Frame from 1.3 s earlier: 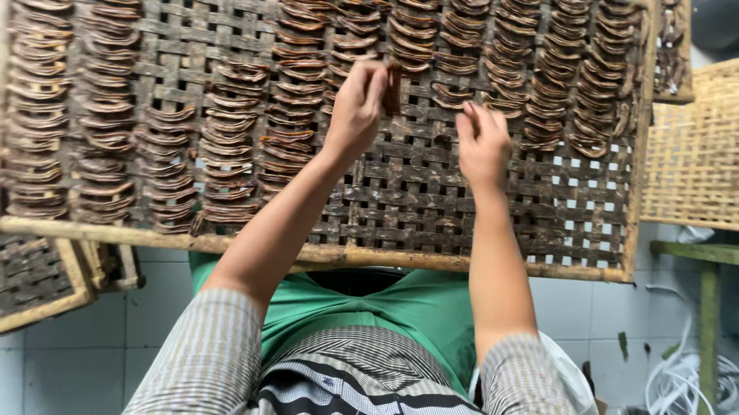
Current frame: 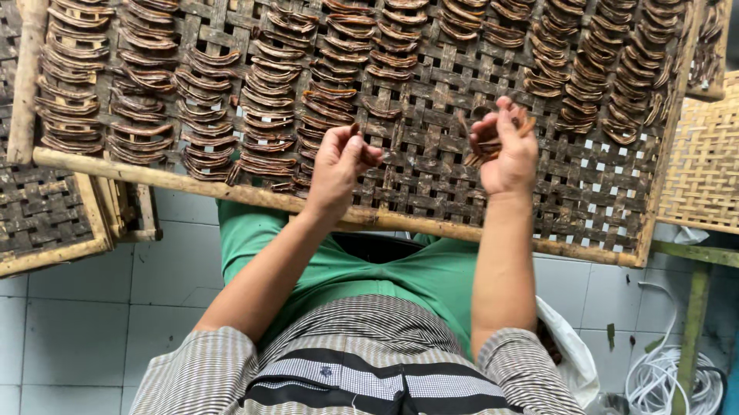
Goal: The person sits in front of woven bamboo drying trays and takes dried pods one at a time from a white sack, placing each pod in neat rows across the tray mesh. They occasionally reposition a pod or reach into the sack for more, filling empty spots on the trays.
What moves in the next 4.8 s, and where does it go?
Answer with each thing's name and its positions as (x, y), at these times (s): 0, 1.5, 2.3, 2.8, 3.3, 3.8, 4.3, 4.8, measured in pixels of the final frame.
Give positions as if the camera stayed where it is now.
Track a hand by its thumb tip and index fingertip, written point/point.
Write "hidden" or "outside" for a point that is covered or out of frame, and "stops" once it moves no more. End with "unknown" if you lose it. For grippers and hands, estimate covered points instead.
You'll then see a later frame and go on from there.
handful of dried brown pods: (494, 134) (409, 141) (370, 56) (372, 68) (377, 27) (375, 35) (393, 167) (543, 365)
small bunch of dried brown pods: (360, 144) (377, 154) (297, 131) (296, 130) (293, 126) (291, 128) (387, 165) hidden
left hand: (360, 140)/(361, 137) (373, 138)/(381, 137) (301, 126)/(304, 117) (297, 125)/(300, 117) (296, 122)/(299, 114) (289, 121)/(294, 114) (363, 137)/(389, 148) (477, 298)/(486, 265)
right hand: (502, 111)/(493, 109) (404, 125)/(410, 117) (377, 58)/(361, 39) (387, 66)/(375, 55) (386, 30)/(371, 7) (383, 39)/(374, 17) (377, 178)/(394, 145) (521, 361)/(536, 348)

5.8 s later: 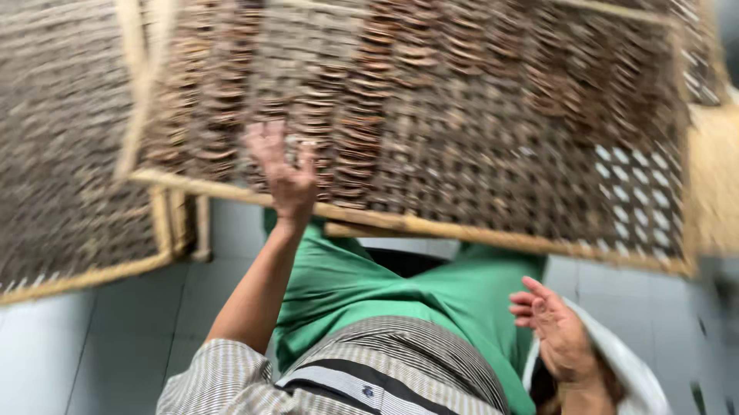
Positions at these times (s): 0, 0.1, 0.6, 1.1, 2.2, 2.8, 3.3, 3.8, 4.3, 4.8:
woven bamboo tray with rows of pods: (404, 98) (404, 98) (413, 107) (419, 117) stops
bunch of curved dried pods: hidden hidden hidden hidden (221, 27) (218, 31) (225, 47) (253, 59) (230, 91) (248, 50)
left hand: (307, 147)/(272, 128) (222, 148)/(169, 157) (164, 189)/(168, 178) (297, 253)/(266, 213) unknown
right hand: (538, 298)/(523, 284) (517, 263)/(494, 261) (513, 222)/(484, 224) (511, 220)/(464, 231) (526, 213)/(511, 207) (530, 211)/(502, 201) (536, 224)/(507, 219) (327, 115)/(330, 106) (241, 16)/(249, 18) (242, 11)/outside

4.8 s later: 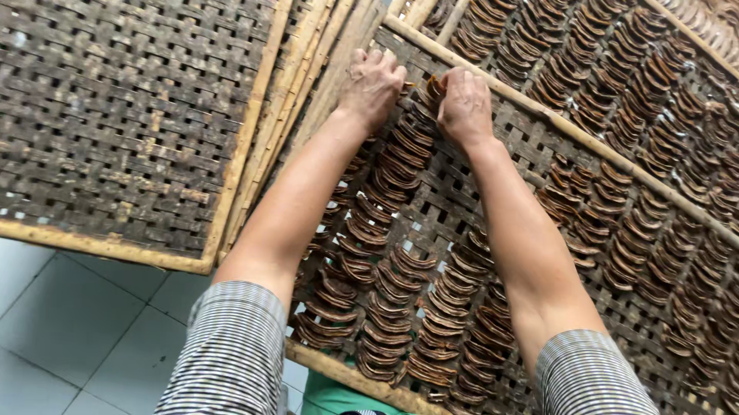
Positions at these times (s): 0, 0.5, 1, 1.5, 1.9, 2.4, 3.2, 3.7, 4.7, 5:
bunch of curved dried pods: (398, 89) (390, 95) (406, 111) (384, 101) (380, 73) (374, 104) (361, 112) (359, 123) (349, 145) (341, 113)
bunch of curved dried pods: (438, 88) (432, 102) (482, 179) (511, 294) (540, 366) (520, 371) (514, 372) (518, 378) (518, 380) (515, 385)
left hand: (392, 80)/(395, 76) (380, 98)/(387, 87) (427, 122)/(424, 127) (390, 108)/(386, 107) (380, 86)/(380, 88) (360, 109)/(380, 103) (368, 124)/(371, 125) (358, 131)/(367, 134) (353, 165)/(353, 161) (349, 130)/(346, 134)
right hand: (447, 88)/(444, 69) (437, 107)/(435, 93) (448, 171)/(453, 157) (509, 288)/(507, 284) (538, 358)/(530, 352) (521, 366)/(515, 356) (513, 369)/(510, 358) stops

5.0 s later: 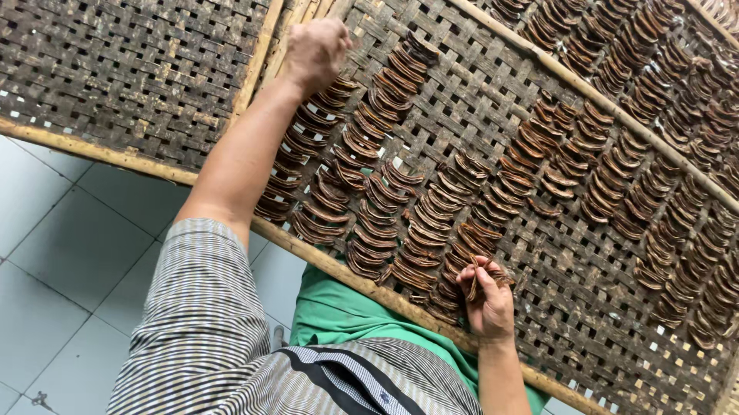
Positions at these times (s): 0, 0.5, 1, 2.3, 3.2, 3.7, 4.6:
bunch of curved dried pods: (342, 46) (342, 73) (336, 68) (332, 73) (325, 55) (362, 42) (330, 89)
bunch of curved dried pods: (486, 282) (484, 281) (484, 279) (484, 278) (482, 281) (483, 281) (416, 47)
left hand: (346, 41)/(344, 45) (351, 77)/(350, 69) (337, 59)/(334, 69) (338, 65)/(339, 65) (331, 58)/(329, 59) (354, 35)/(362, 36) (325, 86)/(335, 83)
right hand: (482, 271)/(479, 260) (481, 270)/(479, 260) (480, 269)/(477, 258) (480, 271)/(479, 260) (481, 271)/(478, 261) (482, 272)/(479, 261) (423, 47)/(416, 27)

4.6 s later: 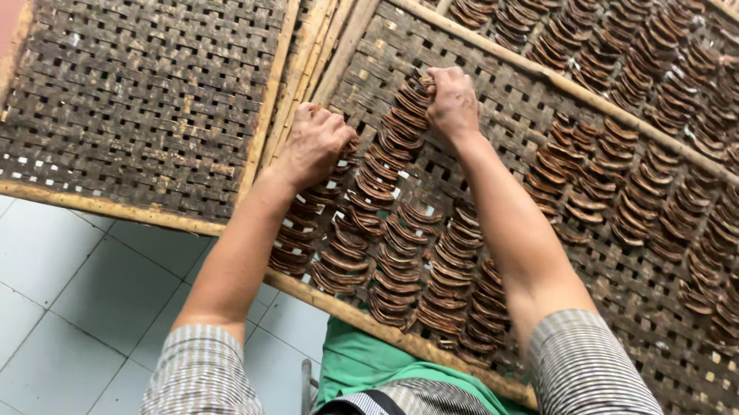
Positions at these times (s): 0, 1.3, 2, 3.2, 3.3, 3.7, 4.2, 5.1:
bunch of curved dried pods: (344, 141) (461, 286) (454, 301) (383, 201) (391, 151) (425, 112) (440, 228) (420, 123)
bunch of curved dried pods: (428, 88) (511, 322) (525, 323) (484, 204) (502, 204) (542, 250) (473, 241) (479, 227)
left hand: (339, 138)/(349, 134) (480, 299)/(481, 280) (470, 305)/(466, 271) (409, 221)/(399, 202) (404, 166)/(396, 160) (421, 104)/(429, 99) (459, 246)/(460, 207) (408, 115)/(431, 105)
right hand: (435, 87)/(426, 69) (503, 316)/(498, 310) (544, 312)/(536, 306) (493, 205)/(490, 195) (512, 202)/(513, 196) (536, 245)/(537, 239) (463, 246)/(463, 237) (490, 234)/(491, 218)

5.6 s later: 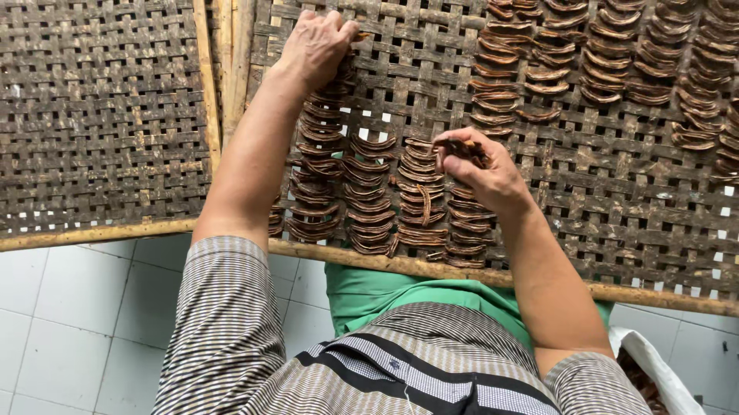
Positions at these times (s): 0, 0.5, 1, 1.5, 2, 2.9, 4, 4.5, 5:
bunch of curved dried pods: (350, 41) (351, 47) (334, 31) (336, 55) (391, 229) (411, 227) (401, 215) (396, 211) (367, 219)
bunch of curved dried pods: (464, 152) (467, 160) (421, 155) (470, 154) (471, 181) (469, 211) (481, 195) (444, 211) (471, 188)
left hand: (334, 37)/(353, 22) (330, 50)/(357, 28) (333, 38)/(343, 14) (329, 53)/(340, 36) (395, 187)/(403, 194) (421, 222)/(422, 201) (410, 209)/(395, 181) (414, 223)/(403, 189) (384, 221)/(372, 189)
right hand: (447, 164)/(440, 144) (446, 164)/(443, 155) (431, 152)/(418, 145) (452, 151)/(455, 143) (470, 156)/(460, 151) (464, 202)/(455, 185) (468, 188)/(476, 168) (422, 233)/(423, 199) (464, 199)/(470, 176)

